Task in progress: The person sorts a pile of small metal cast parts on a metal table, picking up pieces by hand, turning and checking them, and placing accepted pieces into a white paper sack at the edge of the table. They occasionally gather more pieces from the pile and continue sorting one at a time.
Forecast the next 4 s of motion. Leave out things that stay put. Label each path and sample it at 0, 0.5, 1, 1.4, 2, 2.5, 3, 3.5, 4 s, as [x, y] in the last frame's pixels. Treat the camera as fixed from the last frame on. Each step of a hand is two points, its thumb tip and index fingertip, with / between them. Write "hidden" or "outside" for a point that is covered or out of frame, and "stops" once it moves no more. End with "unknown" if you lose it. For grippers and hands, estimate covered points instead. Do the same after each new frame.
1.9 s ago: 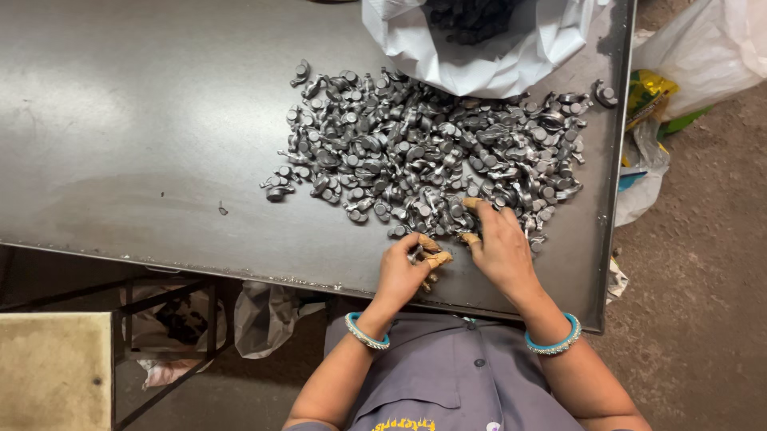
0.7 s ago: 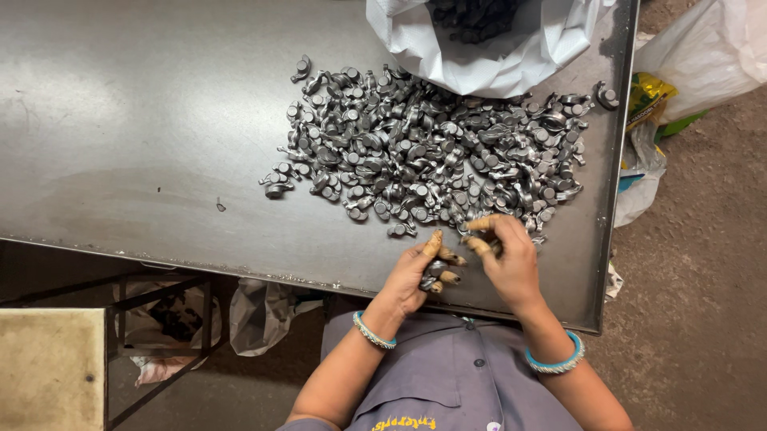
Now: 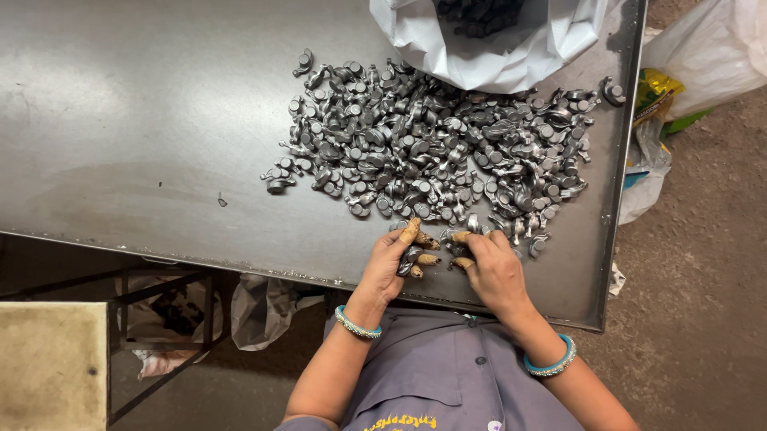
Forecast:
handful of small metal cast parts: [410, 259] [411, 262] [428, 274] [393, 250] [403, 255] [417, 261] [397, 253] [429, 271] [448, 168]
small metal cast part: [455, 245] [495, 254] [448, 264] hidden hidden hidden hidden hidden hidden
small metal cast part: [473, 223] [473, 223] [473, 223] [473, 223] [473, 223] [460, 240] [448, 255] [457, 255] hidden
left hand: [411, 228]/[423, 234] [412, 231]/[424, 239] [426, 235]/[448, 250] [384, 219]/[403, 230] [403, 226]/[420, 231] [412, 227]/[435, 237] [387, 223]/[409, 227] [430, 244]/[441, 244] [442, 127]/[458, 135]
right hand: [460, 262]/[460, 236] [512, 256]/[492, 239] [473, 266]/[463, 252] [454, 258]/[451, 237] [473, 259]/[461, 239] [469, 244]/[464, 226] [463, 260]/[451, 243] [464, 267]/[461, 244] [467, 235]/[469, 203]

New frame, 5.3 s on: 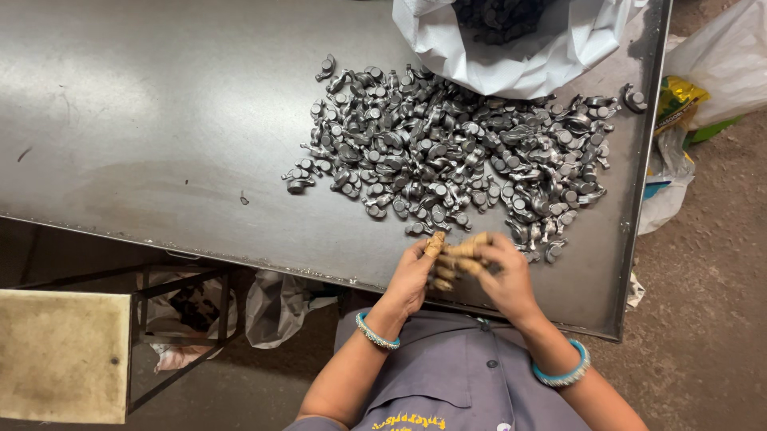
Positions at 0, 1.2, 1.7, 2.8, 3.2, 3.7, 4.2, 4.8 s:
handful of small metal cast parts: hidden [399, 238] [414, 242] [390, 227] [411, 235] [446, 267] [415, 251] [436, 267]
small metal cast part: hidden [441, 239] [471, 236] hidden hidden hidden hidden hidden
small metal cast part: hidden hidden hidden [431, 244] [472, 243] [474, 255] hidden hidden
small metal cast part: hidden hidden hidden hidden hidden hidden [447, 250] [485, 248]
left hand: [438, 241]/[447, 245] [423, 232]/[424, 223] [439, 236]/[440, 231] [413, 222]/[409, 201] [426, 231]/[420, 209] [449, 233]/[465, 247] [425, 233]/[427, 213] [449, 250]/[457, 239]
right hand: [464, 265]/[458, 247] [460, 235]/[451, 213] [487, 231]/[479, 225] [432, 258]/[430, 235] [485, 239]/[473, 226] [483, 250]/[477, 247] [455, 255]/[456, 242] [505, 245]/[496, 239]

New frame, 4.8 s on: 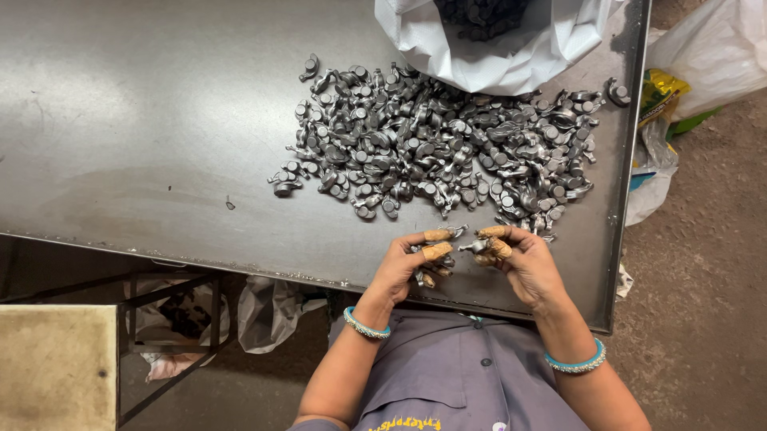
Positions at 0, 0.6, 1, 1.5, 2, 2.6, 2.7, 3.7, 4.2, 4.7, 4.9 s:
handful of small metal cast parts: [428, 266] [399, 258] [401, 257] [409, 260] [446, 235] hidden hidden hidden hidden hidden hidden
handful of small metal cast parts: hidden hidden hidden hidden hidden hidden hidden [420, 259] [420, 212] [427, 232] [430, 246]
small metal cast part: hidden [447, 232] [468, 239] [486, 241] [482, 228] hidden hidden hidden hidden hidden hidden
small metal cast part: hidden hidden hidden hidden hidden hidden hidden hidden [454, 240] [475, 249] [489, 240]
left hand: [439, 249]/[448, 237] [399, 234]/[413, 229] [403, 232]/[417, 227] [412, 235]/[425, 231] [444, 199]/[464, 207] [470, 127]/[469, 104] [459, 179]/[456, 158] [419, 226]/[433, 238] [432, 218]/[427, 174] [440, 235]/[438, 208] [450, 246]/[447, 217]
right hand: [495, 241]/[486, 236] [444, 242]/[446, 218] [474, 245]/[480, 227] [501, 236]/[485, 232] [487, 219]/[489, 204] [465, 244]/[462, 224] [466, 255]/[470, 226] [461, 239]/[462, 222] [455, 247]/[459, 227] [475, 259]/[483, 242] [501, 238]/[489, 231]

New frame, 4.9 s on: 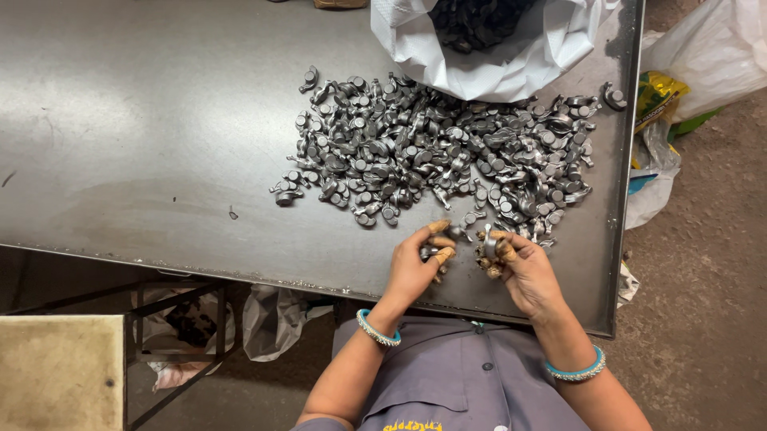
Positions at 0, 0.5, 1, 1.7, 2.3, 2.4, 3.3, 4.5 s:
handful of small metal cast parts: [430, 253] [417, 259] [435, 260] [430, 274] [247, 319] [243, 334] [224, 331] [398, 260]
small metal cast part: hidden [444, 238] [475, 247] [454, 259] [268, 294] hidden hidden hidden
left hand: [450, 251]/[446, 223] [416, 239]/[423, 238] [451, 248]/[449, 254] [439, 257]/[448, 261] [258, 296]/[268, 311] [255, 316]/[262, 329] [231, 304]/[242, 308] [405, 232]/[409, 232]
right hand: [502, 243]/[489, 237] [455, 249]/[444, 227] [489, 248]/[490, 231] [469, 263]/[464, 242] [482, 228]/[477, 218] [482, 227]/[474, 223] [487, 219]/[482, 211] [428, 237]/[421, 209]

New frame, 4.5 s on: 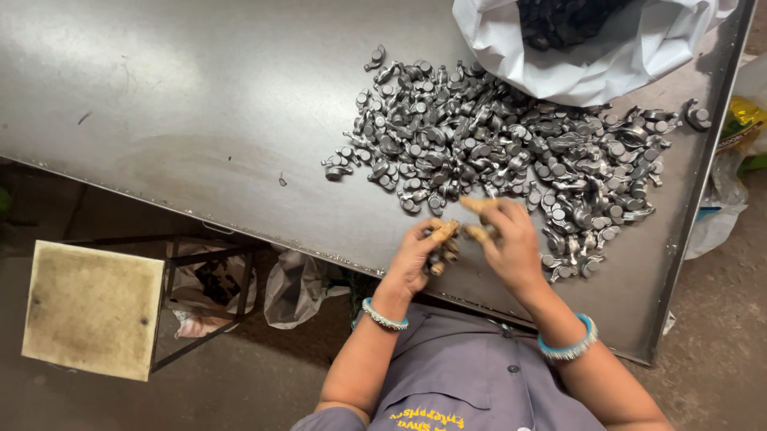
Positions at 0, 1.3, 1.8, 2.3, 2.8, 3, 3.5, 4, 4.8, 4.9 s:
handful of small metal cast parts: [436, 251] [455, 270] [423, 246] [467, 267] [473, 271] [471, 266] [475, 263] [550, 42] hidden hidden
left hand: [448, 224]/[451, 225] [472, 246]/[478, 250] [425, 223]/[438, 222] [481, 241]/[492, 245] [484, 235]/[497, 258] [478, 232]/[493, 247] [480, 228]/[495, 237] [513, 3]/[557, 10] [367, 187]/[370, 119] [370, 187]/[374, 127]
right hand: [471, 233]/[469, 204] [500, 260]/[500, 253] [471, 227]/[474, 214] [517, 244]/[512, 241] [527, 239]/[519, 246] [516, 248]/[512, 252] [513, 253]/[515, 239] [540, 249]/[533, 240] [456, 265]/[456, 235] [455, 263]/[455, 243]

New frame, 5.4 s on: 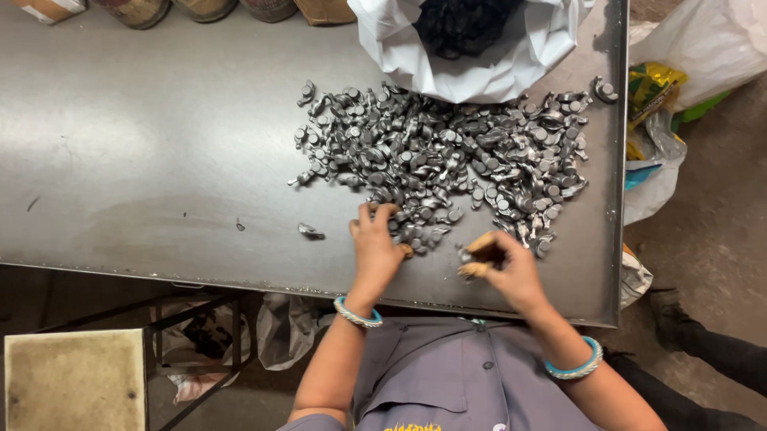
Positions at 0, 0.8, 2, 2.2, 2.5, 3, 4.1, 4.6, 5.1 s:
small metal cast part: [310, 231] [310, 231] [305, 237] [305, 237] [343, 245] hidden hidden hidden hidden
small metal cast part: [465, 255] [509, 238] hidden hidden hidden hidden hidden hidden hidden
small metal cast part: hidden hidden hidden hidden hidden hidden [473, 259] [490, 248] [447, 282]
left hand: [405, 249]/[396, 210] [467, 257]/[462, 239] [357, 195]/[335, 192] [317, 209]/[291, 206] [340, 238]/[328, 231] [370, 197]/[363, 190] [337, 149]/[336, 128] [374, 220]/[379, 202] [433, 254]/[456, 264]
right hand: [464, 266]/[470, 250] [519, 239]/[504, 226] [459, 247]/[449, 227] [459, 249]/[460, 228] [466, 261]/[471, 247] [457, 268]/[454, 254] [460, 266]/[470, 252] [501, 246]/[487, 233] [469, 283]/[465, 260]

